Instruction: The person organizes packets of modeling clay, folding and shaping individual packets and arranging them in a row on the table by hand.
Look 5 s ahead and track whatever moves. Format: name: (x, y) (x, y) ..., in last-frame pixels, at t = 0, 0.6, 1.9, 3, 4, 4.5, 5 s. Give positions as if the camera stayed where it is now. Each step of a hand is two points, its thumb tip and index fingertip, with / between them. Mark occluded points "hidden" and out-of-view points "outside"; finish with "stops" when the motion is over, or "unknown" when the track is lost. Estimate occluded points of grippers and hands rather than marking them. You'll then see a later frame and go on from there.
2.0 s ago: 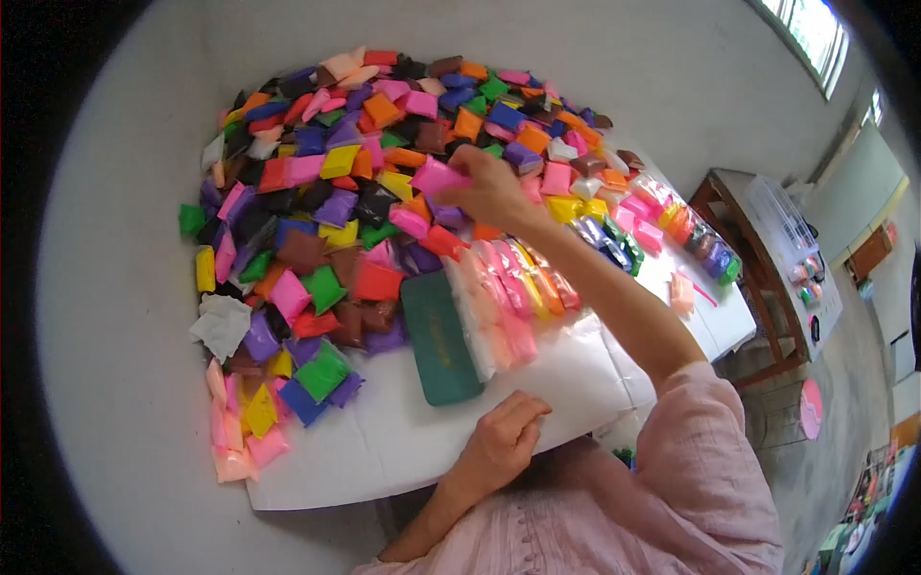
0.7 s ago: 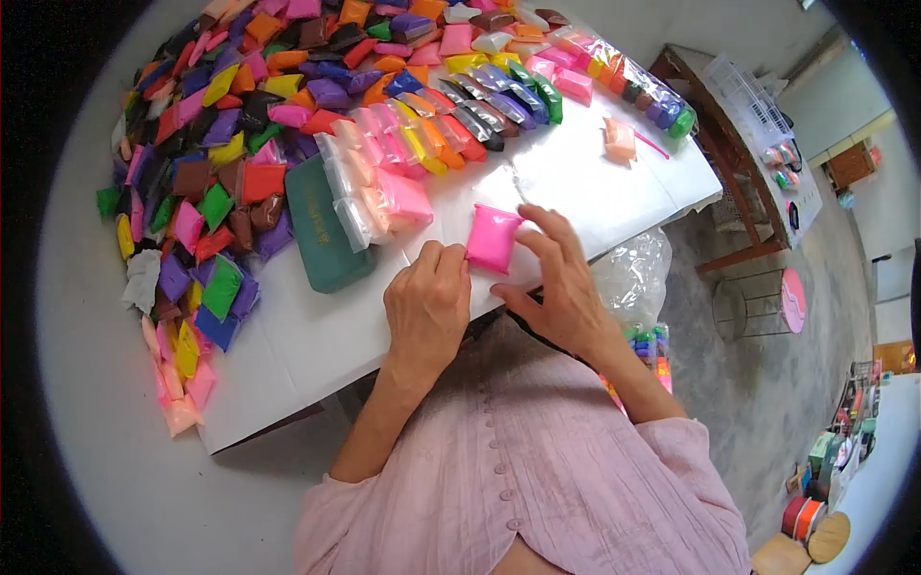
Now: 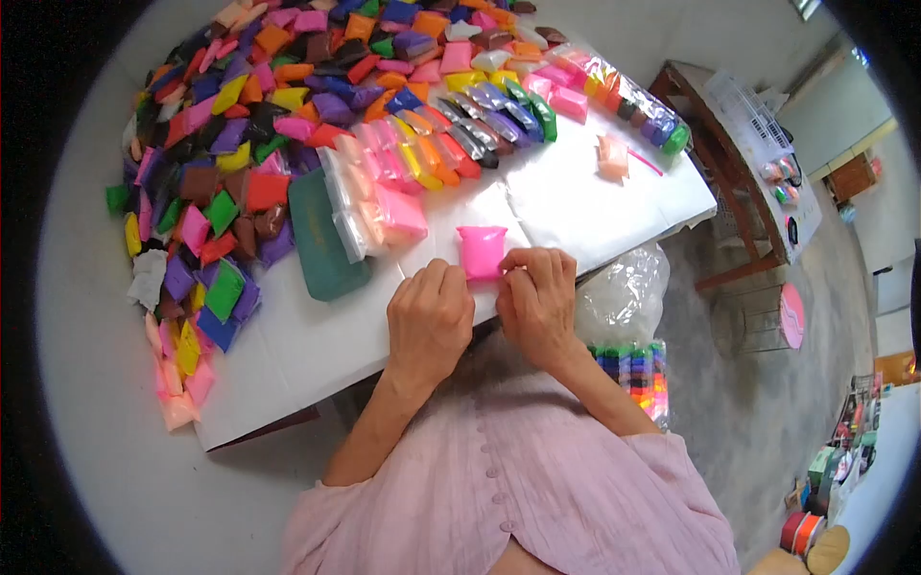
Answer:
pink clay packet: (482, 252) (477, 249) (415, 206) stops
yellow clay packet: hidden hidden hidden (501, 137) (500, 239) (507, 237) (512, 239)
left hand: (464, 285)/(458, 280) (467, 274)/(460, 243) (450, 284)/(453, 268) (446, 282)/(453, 270) (469, 281)/(466, 257) (494, 278)/(491, 273) (493, 268)/(473, 240)
right hand: (506, 284)/(508, 278) (487, 278)/(499, 236) (459, 67)/(478, 50) (475, 135)/(499, 113) (516, 267)/(515, 212) (533, 268)/(539, 256) (532, 271)/(539, 263)

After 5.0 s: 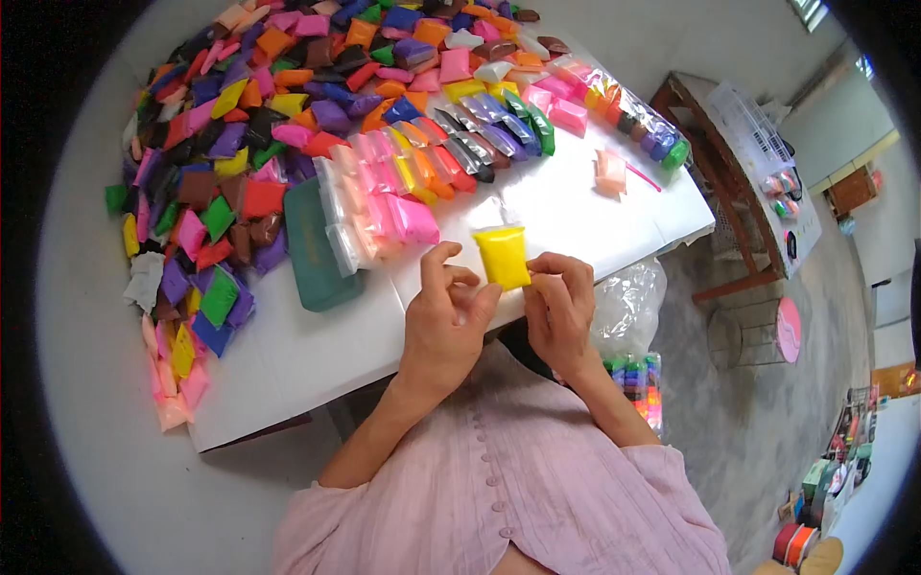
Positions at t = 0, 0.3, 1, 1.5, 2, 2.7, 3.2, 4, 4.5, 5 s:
yellow clay packet: (504, 257) (485, 256) (438, 216) stops
orange clay packet: hidden hidden hidden hidden hidden (381, 64) (381, 64) (381, 64) (392, 60) (401, 56)
left hand: (484, 285)/(465, 256) (477, 281)/(462, 246) (439, 282)/(445, 264) (438, 282)/(446, 268) (470, 300)/(470, 279) (483, 294)/(479, 271) stops
right hand: (524, 289)/(531, 282) (494, 300)/(505, 258) (452, 242)/(454, 197) (452, 238)/(457, 201) (514, 244)/(521, 215) (555, 92)/(559, 81) (525, 62)/(528, 63) (481, 56)/(479, 54) (376, 88)/(401, 75) (405, 60)/(427, 51)

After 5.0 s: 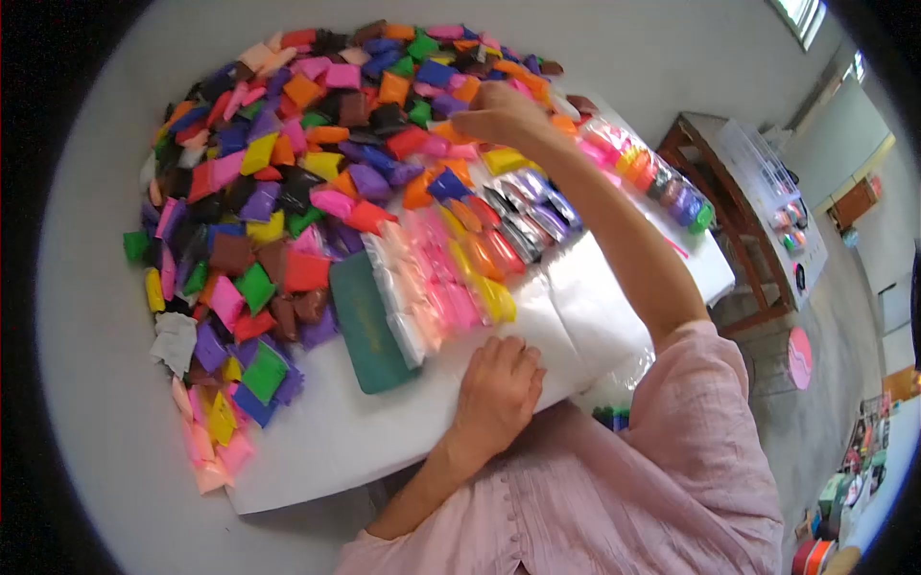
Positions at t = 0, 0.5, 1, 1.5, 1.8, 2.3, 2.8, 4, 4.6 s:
orange clay packet: (453, 131) (575, 331) (561, 340) (572, 340) (575, 335) (578, 335) (583, 333) (507, 290) (514, 292)
left hand: (538, 375)/(535, 357) (536, 371)/(535, 359) (536, 367)/(535, 359) (544, 380)/(542, 356) (566, 370)/(560, 356) (563, 367)/(563, 366) (546, 371)/(550, 350) (527, 371)/(528, 359) (530, 371)/(529, 361)
right hand: (453, 132)/(471, 120) (554, 362)/(590, 312) (550, 376)/(564, 314) (605, 355)/(610, 321) (594, 359)/(604, 348) (594, 362)/(599, 357) (586, 357)/(583, 339) (523, 313)/(531, 296) (551, 318)/(559, 290)

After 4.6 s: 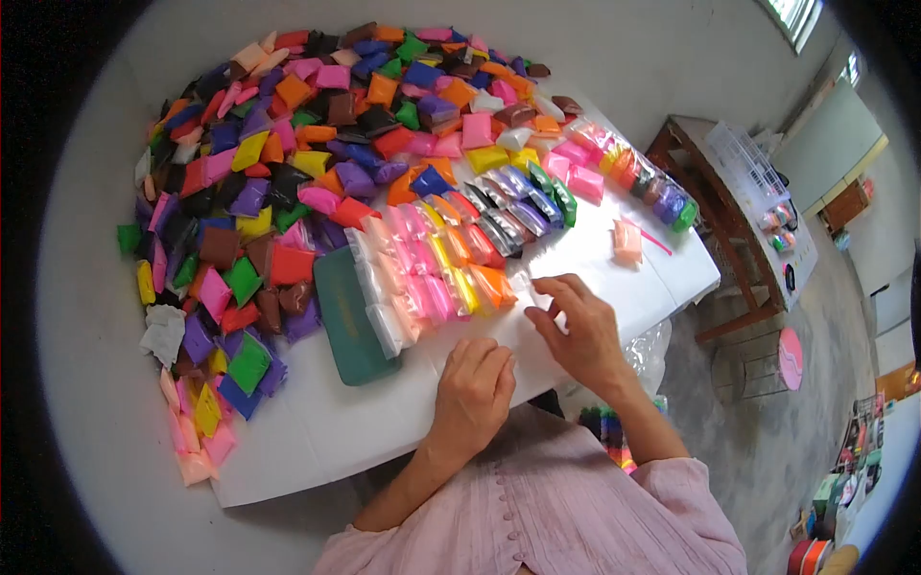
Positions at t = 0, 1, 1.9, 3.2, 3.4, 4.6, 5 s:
red clay packet: (393, 141) (387, 133) (550, 334) (568, 326) (576, 327) (513, 279) (511, 278)
left hand: (508, 363)/(507, 353) (508, 365)/(508, 353) (520, 371)/(517, 363) (545, 350)/(542, 341) (561, 355)/(546, 318) (532, 353)/(534, 334) (526, 358)/(524, 344)
right hand: (529, 311)/(537, 283) (382, 134)/(403, 125) (545, 361)/(553, 314) (580, 355)/(586, 349) (586, 357)/(594, 354) (528, 304)/(527, 266) (517, 312)/(531, 267)

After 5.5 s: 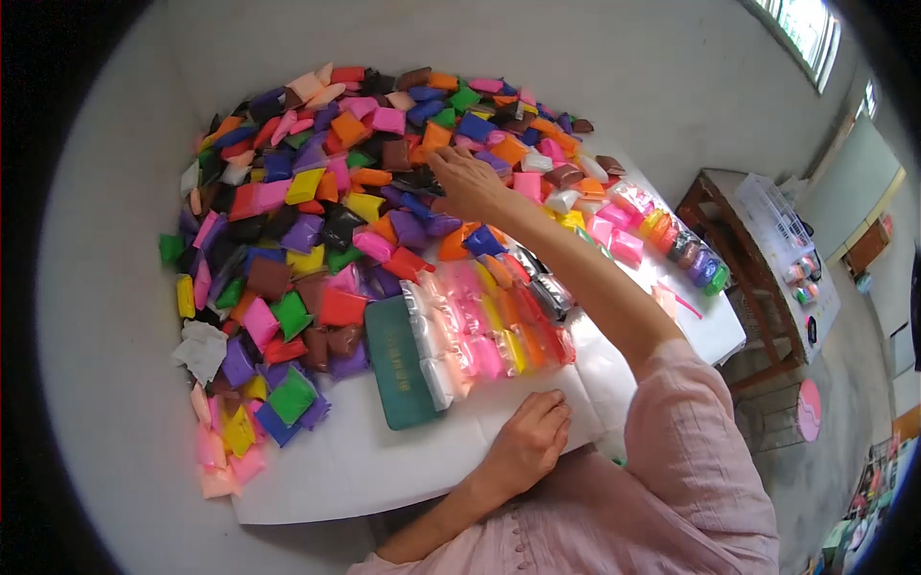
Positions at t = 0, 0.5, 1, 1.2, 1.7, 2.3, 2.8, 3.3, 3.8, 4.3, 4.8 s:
black clay packet: (424, 178) (546, 207) (618, 392) (608, 393) (610, 395) (612, 398) (618, 388) (623, 393) (613, 389) (576, 330) (569, 332)
left hand: (565, 425)/(568, 408) (565, 426)/(568, 410) (567, 423)/(570, 411) (567, 420)/(572, 409) (571, 423)/(575, 411) (601, 429)/(602, 408) (598, 415)/(599, 410) (601, 412)/(601, 407) (609, 415)/(601, 379) (579, 418)/(587, 394) (582, 427)/(584, 412)
right hand: (436, 200)/(429, 161) (517, 230)/(540, 196) (601, 424)/(631, 365) (594, 427)/(613, 373) (580, 422)/(611, 372) (611, 437)/(623, 390) (628, 414)/(636, 411) (631, 419)/(637, 415) (614, 424)/(628, 400) (588, 357)/(587, 316) (590, 353)/(585, 321)

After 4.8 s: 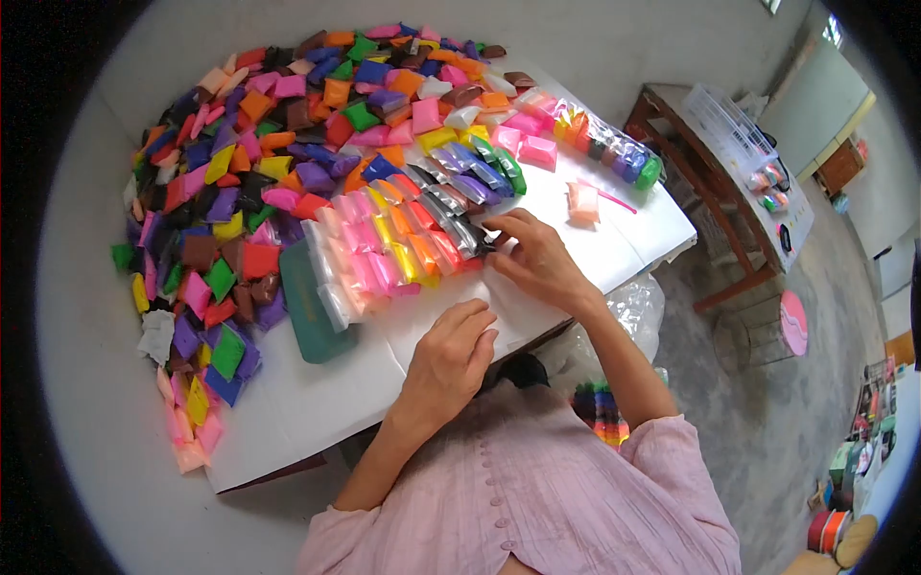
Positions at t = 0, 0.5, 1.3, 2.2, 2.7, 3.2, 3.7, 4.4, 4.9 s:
brown clay packet: (460, 96) (460, 96) hidden hidden hidden (388, 110) (529, 275) (510, 286) (516, 280)
left hand: (487, 333)/(488, 316) (451, 328)/(448, 318) (459, 343)/(455, 329) (462, 342)/(458, 324) (459, 339)/(455, 323) (457, 337)/(453, 324) (456, 336)/(455, 323) stops
right hand: (496, 257)/(485, 224) (507, 255)/(503, 233) (405, 88)/(405, 89) (374, 104)/(366, 93) (376, 113)/(373, 107) (407, 96)/(413, 96) (551, 262)/(550, 234) (504, 320)/(508, 265) (524, 316)/(525, 263)

